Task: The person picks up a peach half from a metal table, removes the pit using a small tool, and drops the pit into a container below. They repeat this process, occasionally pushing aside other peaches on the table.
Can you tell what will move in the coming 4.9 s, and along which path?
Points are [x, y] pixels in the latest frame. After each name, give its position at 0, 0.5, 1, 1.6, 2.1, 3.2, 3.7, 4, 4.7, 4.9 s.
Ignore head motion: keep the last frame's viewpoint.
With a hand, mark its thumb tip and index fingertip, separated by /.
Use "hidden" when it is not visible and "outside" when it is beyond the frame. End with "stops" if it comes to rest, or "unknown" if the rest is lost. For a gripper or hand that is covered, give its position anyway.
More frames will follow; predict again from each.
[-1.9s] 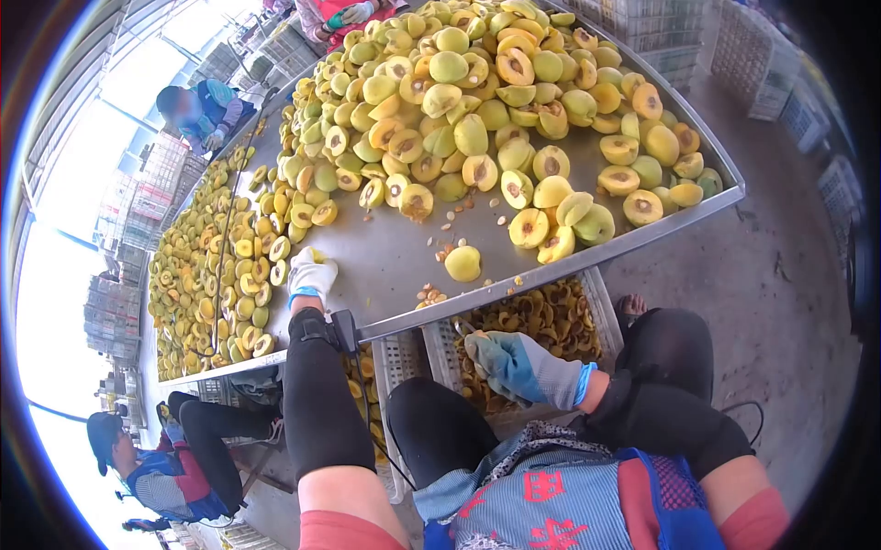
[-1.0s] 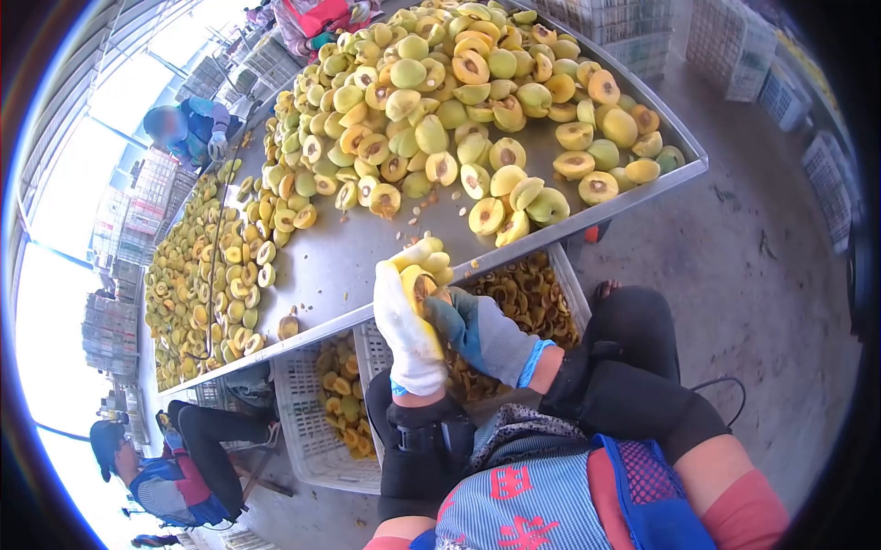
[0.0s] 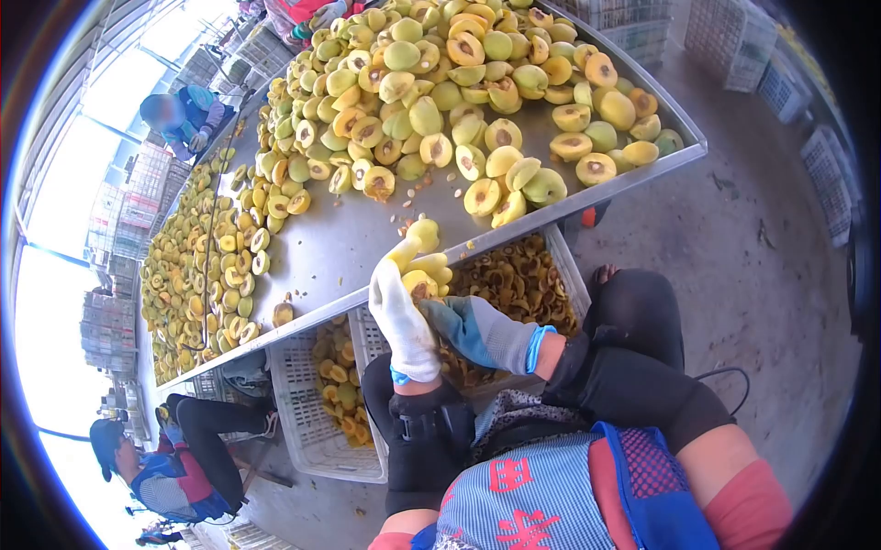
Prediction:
small metal pitting tool: [421, 297] [431, 308] [444, 278] [442, 263] [440, 284] [456, 302] [485, 289] [464, 256] [445, 293] [435, 292]
yellow peach half: [418, 286] [366, 299] hidden hidden hidden hidden hidden hidden hidden hidden
yellow-green peach half: [424, 232] [424, 232] [420, 231] [427, 257] [434, 278] [276, 328] hidden hidden hidden hidden
yellow peach half: [482, 198] [482, 198] [482, 198] [482, 198] [482, 198] [482, 198] [487, 195] [427, 231] [439, 279] [434, 285]
left hand: [385, 257]/[413, 241] [334, 268]/[351, 252] [425, 226]/[399, 210] [398, 254]/[421, 220] [401, 255]/[429, 245] [288, 320]/[285, 316] [502, 190]/[477, 173] [411, 201]/[420, 196] [405, 243]/[450, 251] [402, 246]/[445, 262]
right hand: [421, 306]/[425, 331] [437, 301]/[455, 359] [448, 282]/[447, 327] [439, 277]/[435, 287] [438, 292]/[427, 308] [454, 312]/[469, 309] [491, 310]/[499, 305] [463, 281]/[473, 279] [438, 308]/[440, 319] [444, 301]/[468, 352]

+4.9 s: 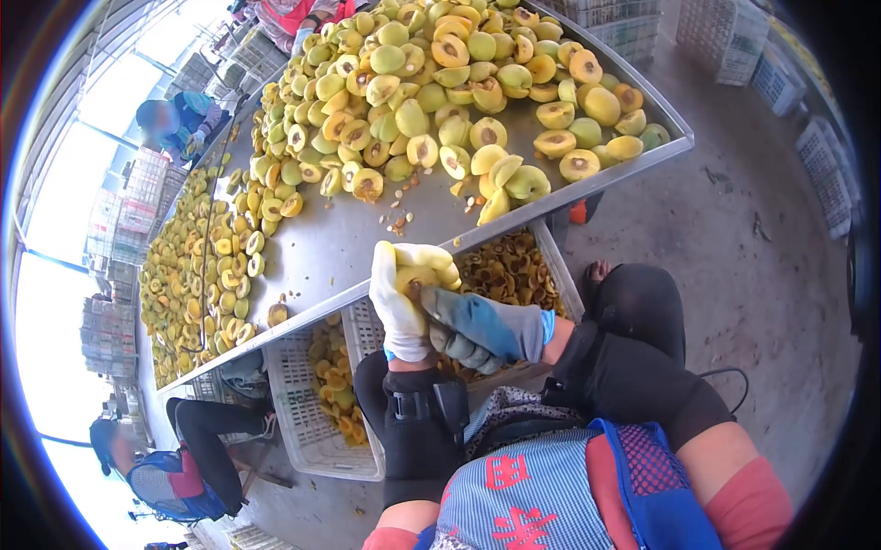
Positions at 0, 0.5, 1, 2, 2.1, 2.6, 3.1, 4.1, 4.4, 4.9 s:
small metal pitting tool: [417, 289] [437, 317] [444, 313] [437, 279] [445, 276] [457, 258] [415, 286] [417, 267] [425, 274] [417, 288]
yellow peach half: [416, 282] [306, 330] hidden hidden hidden hidden hidden hidden hidden hidden
yellow peach half: [423, 151] [423, 151] [423, 151] [423, 151] [422, 148] [410, 176] [408, 253] [405, 267] [407, 273] [413, 261]
left hand: [385, 245]/[426, 259] [285, 315]/[299, 312] [313, 258]/[299, 243] [421, 167]/[404, 150] [436, 155]/[415, 137] [417, 180]/[408, 165] [383, 225]/[407, 206] [367, 253]/[402, 227] [365, 252]/[400, 229] [379, 259]/[395, 251]
right hand: [425, 297]/[450, 347] [437, 325]/[453, 327] [441, 325]/[458, 319] [434, 294]/[452, 294] [442, 291]/[462, 293] [460, 269]/[475, 268] [413, 300]/[422, 283] [423, 275]/[418, 294] [424, 290]/[437, 288] [415, 311]/[412, 315]

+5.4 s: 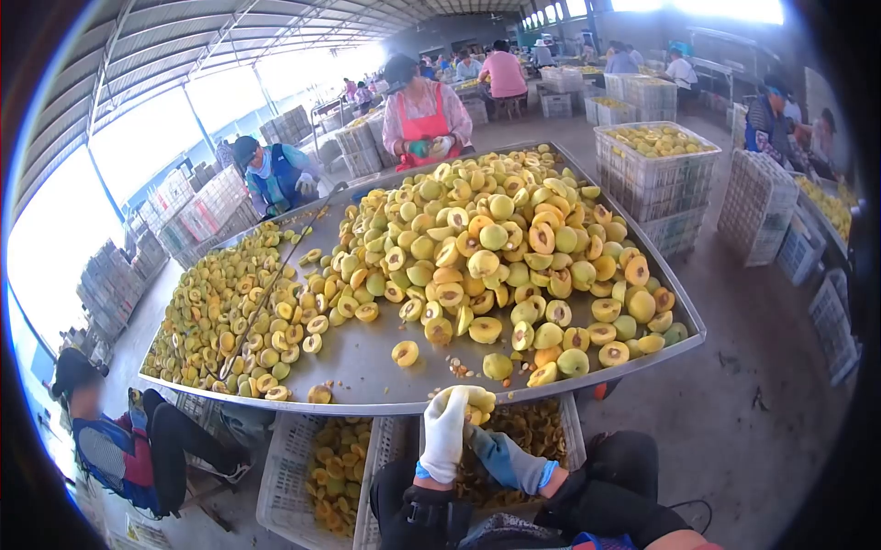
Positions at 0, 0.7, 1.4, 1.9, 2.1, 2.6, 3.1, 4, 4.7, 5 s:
small metal pitting tool: [472, 424] [469, 432] [470, 405] [477, 404] [472, 409] [462, 420] [483, 444] [498, 423] [510, 383] [493, 395]
yellow peach half: [476, 408] [320, 403] hidden hidden hidden hidden hidden hidden hidden hidden
yellow peach half: [405, 353] [405, 353] [421, 355] [467, 400] [469, 404] [468, 412] [350, 410] hidden hidden hidden
yellow peach half: [485, 330] [485, 330] [485, 330] [485, 330] [485, 330] [485, 330] [485, 330] [491, 329] [485, 375] [481, 392]
left hand: [462, 391]/[481, 394] [336, 400]/[327, 400] [434, 353]/[431, 349] [452, 380]/[464, 368] [446, 380]/[467, 378] [454, 382]/[469, 403] [342, 392]/[345, 390] [496, 333]/[481, 317] [487, 361]/[477, 346] [480, 385]/[478, 364]
right hand: [467, 429]/[460, 449] [479, 431]/[475, 466] [474, 421]/[464, 424] [474, 414]/[472, 418] [469, 420]/[469, 425] [472, 421]/[480, 460] [479, 450]/[486, 456] [494, 430]/[507, 431] [510, 399]/[507, 401] [491, 409]/[488, 411]

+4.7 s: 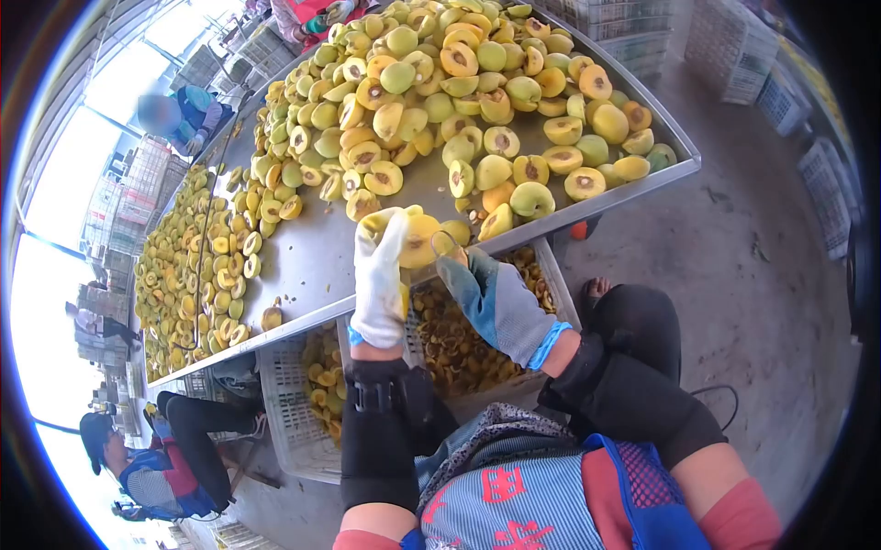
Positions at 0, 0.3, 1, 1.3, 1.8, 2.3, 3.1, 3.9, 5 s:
small metal pitting tool: [445, 246] [427, 267] [427, 276] [427, 280] [427, 285] [427, 298] hidden [427, 312] [424, 264]
yellow peach half: [418, 241] [411, 267] [424, 277] [424, 278] [416, 282] [424, 285] [424, 304] [281, 323] hidden
yellow peach half: hidden hidden [418, 229] [418, 229] [418, 229] [418, 229] [418, 229] [418, 229] [409, 258]
left hand: [407, 224]/[394, 207] [397, 261]/[393, 232] [388, 262]/[405, 250] [387, 268]/[405, 256] [389, 272]/[398, 255] [391, 267]/[408, 260] [403, 274]/[429, 298] [264, 312]/[263, 304] [390, 239]/[411, 221]
right hand: [447, 269]/[450, 270] [426, 288]/[431, 288] [419, 306]/[413, 312] [421, 309]/[411, 316] [420, 306]/[417, 308] [417, 311]/[412, 320] [413, 325]/[439, 374] [430, 306]/[447, 357] [424, 285]/[426, 289]

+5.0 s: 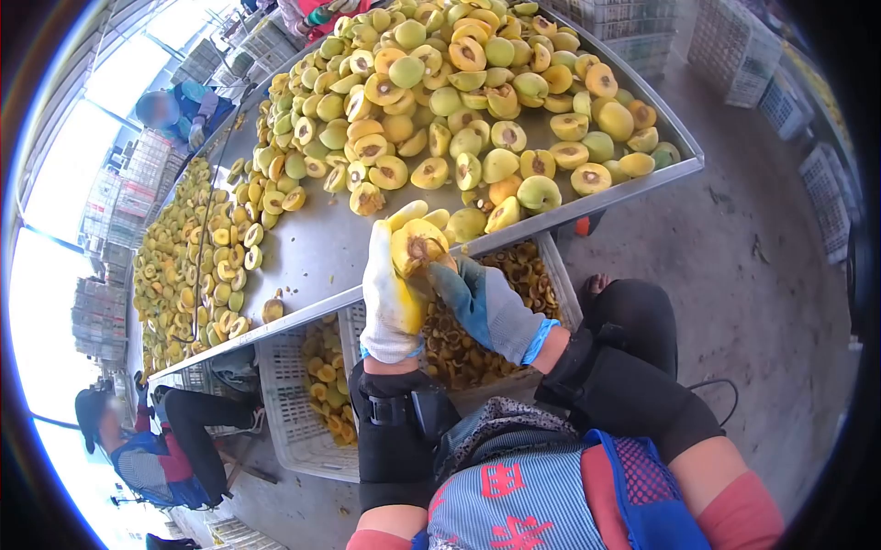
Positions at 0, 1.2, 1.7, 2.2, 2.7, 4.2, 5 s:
small metal pitting tool: [432, 254] [422, 295] [446, 317] [451, 284] [462, 301] [463, 277] [475, 250]
yellow peach half: [418, 247] [430, 282] [371, 263] [416, 246] [402, 256] hidden hidden
yellow-green peach half: [467, 224] [467, 224] [467, 224] [467, 224] [467, 224] [469, 220] [406, 187]
left hand: [400, 228]/[420, 210] [399, 246]/[451, 263] [329, 250]/[366, 221] [396, 232]/[412, 203] [407, 248]/[393, 217] [471, 229]/[468, 195] [422, 194]/[414, 171]
right hand: [433, 274]/[434, 279] [437, 288]/[458, 348] [445, 329]/[459, 337] [451, 302]/[458, 300] [458, 316]/[474, 315] [460, 292]/[479, 286] [469, 266]/[482, 262]

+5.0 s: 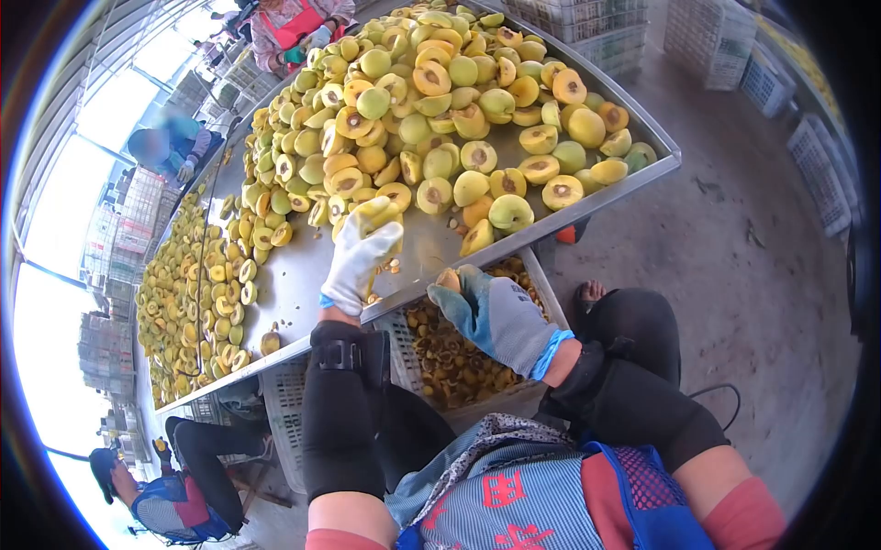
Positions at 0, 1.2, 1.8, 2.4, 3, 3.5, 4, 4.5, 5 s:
small metal pitting tool: [445, 279] [411, 297] [409, 279] [432, 290] [419, 296] [413, 291] [415, 298] [411, 308] [422, 305]
ragged yellow peach half: hidden [346, 231] [374, 269] [396, 282] [399, 291] [399, 297] [401, 301] [401, 307] [408, 297]
left hand: [393, 226]/[385, 204] [325, 221]/[316, 222] [361, 266]/[362, 246] [366, 270]/[382, 247] [408, 285]/[391, 264] [366, 289]/[374, 258] [370, 292]/[383, 263] [365, 297]/[377, 274] [390, 298]/[394, 270]
right hand: [439, 296]/[454, 289] [412, 316]/[427, 313] [403, 300]/[413, 299] [438, 312]/[448, 306] [416, 314]/[417, 322] [421, 306]/[414, 337] [418, 300]/[423, 357] [413, 318]/[412, 361] [432, 301]/[427, 359]

